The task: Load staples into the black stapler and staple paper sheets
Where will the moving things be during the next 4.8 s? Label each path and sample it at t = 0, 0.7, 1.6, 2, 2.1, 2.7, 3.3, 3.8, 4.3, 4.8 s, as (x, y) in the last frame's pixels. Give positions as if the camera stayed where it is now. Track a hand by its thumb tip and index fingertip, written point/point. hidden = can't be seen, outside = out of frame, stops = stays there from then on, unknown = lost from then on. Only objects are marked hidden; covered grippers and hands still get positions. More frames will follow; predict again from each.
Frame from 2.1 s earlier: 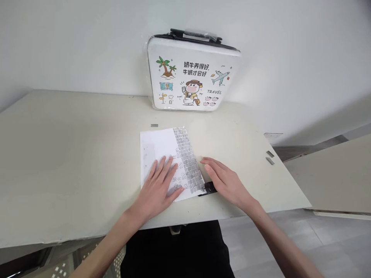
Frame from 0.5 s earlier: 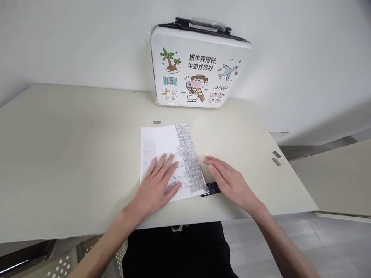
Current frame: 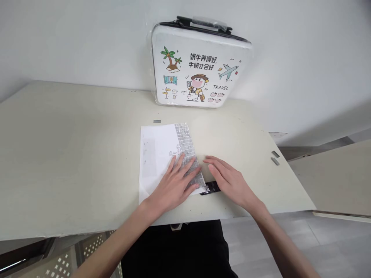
printed white paper sheets: (170, 161) (170, 161) (173, 170) (177, 192) (176, 192) (178, 206) (163, 194) (169, 195) (181, 196) (185, 197)
black stapler: (218, 186) (218, 186) (218, 186) (218, 186) (218, 186) (219, 184) (218, 184) (220, 179) (214, 158) (212, 153)
left hand: (200, 187)/(202, 168) (200, 186)/(202, 168) (168, 182)/(169, 161) (171, 196)/(172, 181) (172, 188)/(174, 172) (177, 201)/(181, 178) (167, 182)/(171, 161) (174, 182)/(179, 162) (189, 186)/(187, 166) (194, 187)/(194, 167)
right hand: (212, 166)/(202, 163) (211, 167)/(202, 164) (211, 166)/(202, 165) (211, 167)/(201, 166) (211, 167)/(201, 166) (214, 164)/(204, 163) (215, 183)/(208, 183) (216, 171)/(211, 177) (210, 150)/(207, 158) (204, 135)/(200, 144)

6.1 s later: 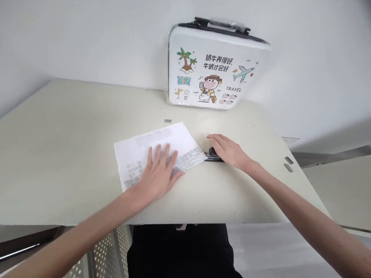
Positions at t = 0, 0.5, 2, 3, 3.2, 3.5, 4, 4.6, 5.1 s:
printed white paper sheets: (157, 158) (162, 182) (180, 191) (180, 206) stops
black stapler: (219, 154) (221, 160) (224, 162) (221, 160) stops
left hand: (182, 169)/(180, 152) (177, 182)/(175, 163) (196, 181)/(198, 159) (205, 193)/(211, 170) (205, 195)/(210, 171) stops
right hand: (213, 139)/(207, 140) (217, 145)/(207, 144) (216, 146)/(207, 146) (215, 141)/(206, 145) (213, 141)/(206, 146) (212, 142)/(205, 147) (211, 142)/(205, 147) (208, 146)/(203, 141) (217, 143)/(212, 152)

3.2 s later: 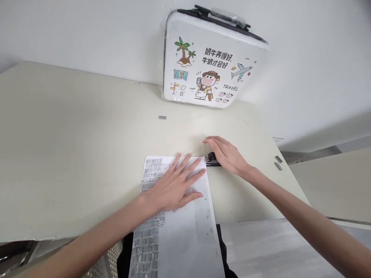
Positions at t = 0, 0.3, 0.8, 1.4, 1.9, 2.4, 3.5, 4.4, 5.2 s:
printed white paper sheets: (176, 210) (176, 210) (176, 209) (176, 209) (176, 209) (173, 209) (176, 216) (183, 184) (176, 179)
black stapler: (219, 159) (218, 159) (217, 158) (216, 160) (219, 159) (237, 178) (259, 186) (259, 186) (248, 182)
left hand: (204, 197)/(208, 171) (204, 197)/(208, 172) (204, 198)/(208, 173) (204, 198)/(206, 173) (202, 196)/(205, 173) (199, 185)/(205, 166) (183, 191)/(190, 167) (171, 171)/(169, 147) (169, 176)/(170, 152)
right hand: (212, 140)/(202, 145) (210, 141)/(202, 146) (209, 141)/(202, 146) (205, 145)/(200, 140) (215, 142)/(209, 151) (242, 161)/(234, 174) (231, 261)/(208, 256) (238, 212)/(226, 208) (251, 182)/(252, 170)

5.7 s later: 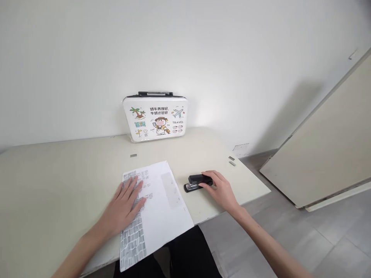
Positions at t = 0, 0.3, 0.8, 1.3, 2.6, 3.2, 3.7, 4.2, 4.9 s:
printed white paper sheets: (154, 207) (152, 207) (152, 199) (153, 196) (150, 199) (149, 197) (149, 198) (143, 201) (143, 201)
black stapler: (199, 182) (196, 179) (185, 165) (183, 163) (182, 166) (182, 165) (182, 165) (178, 165) (177, 167)
left hand: (142, 202)/(143, 181) (144, 198)/(144, 179) (157, 163)/(156, 162) (157, 163)/(156, 166) (158, 168)/(156, 168) (162, 166)/(160, 170) (161, 168)/(161, 167) (168, 190)/(173, 174) (171, 191)/(175, 177)
right hand: (202, 182)/(202, 175) (199, 179)/(199, 172) (187, 165)/(187, 160) (189, 148)/(188, 157) (188, 152)/(190, 161) (188, 152)/(190, 161) (187, 154)/(188, 162) (170, 153)/(168, 158) (165, 156)/(170, 166)

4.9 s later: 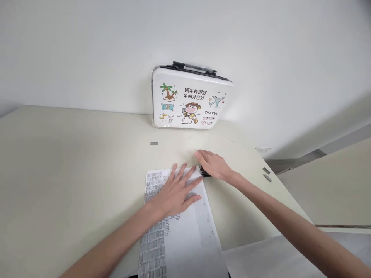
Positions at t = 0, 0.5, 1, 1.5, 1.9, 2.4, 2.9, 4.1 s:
printed white paper sheets: (179, 219) (179, 219) (170, 216) (197, 209) (239, 176) (240, 179) stops
black stapler: (210, 171) (212, 170) (220, 177) (259, 205) (282, 207) (206, 189) (191, 187) (190, 189)
left hand: (201, 199)/(204, 180) (202, 201)/(205, 182) (190, 191)/(194, 174) (181, 219)/(188, 190) (233, 178)/(229, 164) (185, 179)/(187, 177) (182, 196)/(179, 191) (176, 196)/(174, 191)
right hand: (196, 153)/(198, 164) (202, 152)/(196, 160) (218, 179)/(217, 174) (259, 210)/(258, 200) (281, 210)/(282, 202) (208, 193)/(201, 182) (199, 185)/(193, 178) (191, 193)/(191, 186)

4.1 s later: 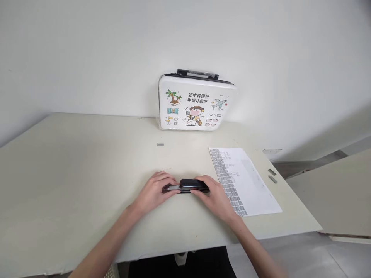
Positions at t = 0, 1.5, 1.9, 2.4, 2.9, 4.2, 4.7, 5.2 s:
black stapler: (192, 186) (209, 190) (211, 200) (184, 170) (154, 153) (160, 150) stops
strip of staples: (173, 188) hidden hidden (144, 200) (145, 203) (280, 182) stops
left hand: (179, 192)/(178, 187) (174, 186)/(176, 172) (188, 208)/(192, 187) (147, 191)/(150, 188) (143, 189)/(151, 185) (158, 176)/(157, 177) (160, 178)/(159, 180) (159, 178)/(158, 180)
right hand: (193, 189)/(193, 183) (213, 198)/(208, 187) (212, 207)/(209, 193) (184, 177)/(180, 166) (153, 160)/(149, 146) (278, 180)/(277, 184) (280, 183)/(280, 185) (290, 186)/(288, 190)

